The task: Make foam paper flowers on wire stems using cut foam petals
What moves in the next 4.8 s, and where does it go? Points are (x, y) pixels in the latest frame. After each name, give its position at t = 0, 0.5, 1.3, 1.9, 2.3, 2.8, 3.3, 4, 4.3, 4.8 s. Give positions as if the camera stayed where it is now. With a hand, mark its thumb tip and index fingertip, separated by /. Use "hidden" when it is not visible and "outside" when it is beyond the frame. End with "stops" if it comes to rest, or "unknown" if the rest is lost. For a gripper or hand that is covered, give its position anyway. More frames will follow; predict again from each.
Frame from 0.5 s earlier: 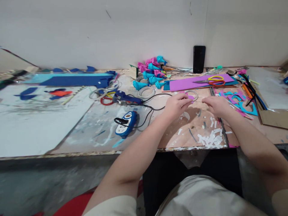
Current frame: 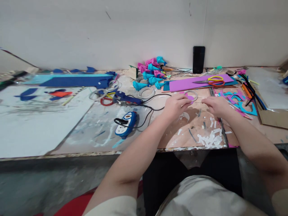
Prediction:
left hand: (191, 103)/(191, 103) (192, 105)/(190, 106) (190, 102)/(187, 103) (187, 101)/(186, 104) (187, 101)/(184, 104) (187, 104)/(184, 105) (186, 103)/(185, 105) (188, 104)/(187, 106) (190, 102)/(187, 104) (193, 106)/(193, 107)
right hand: (207, 104)/(200, 102) (208, 106)/(200, 103) (207, 104)/(202, 103) (206, 104)/(201, 104) (206, 103)/(201, 104) (206, 104)/(201, 104) (204, 105)/(201, 104) (204, 103)/(202, 103) (204, 102)/(202, 102) (201, 106)/(199, 106)

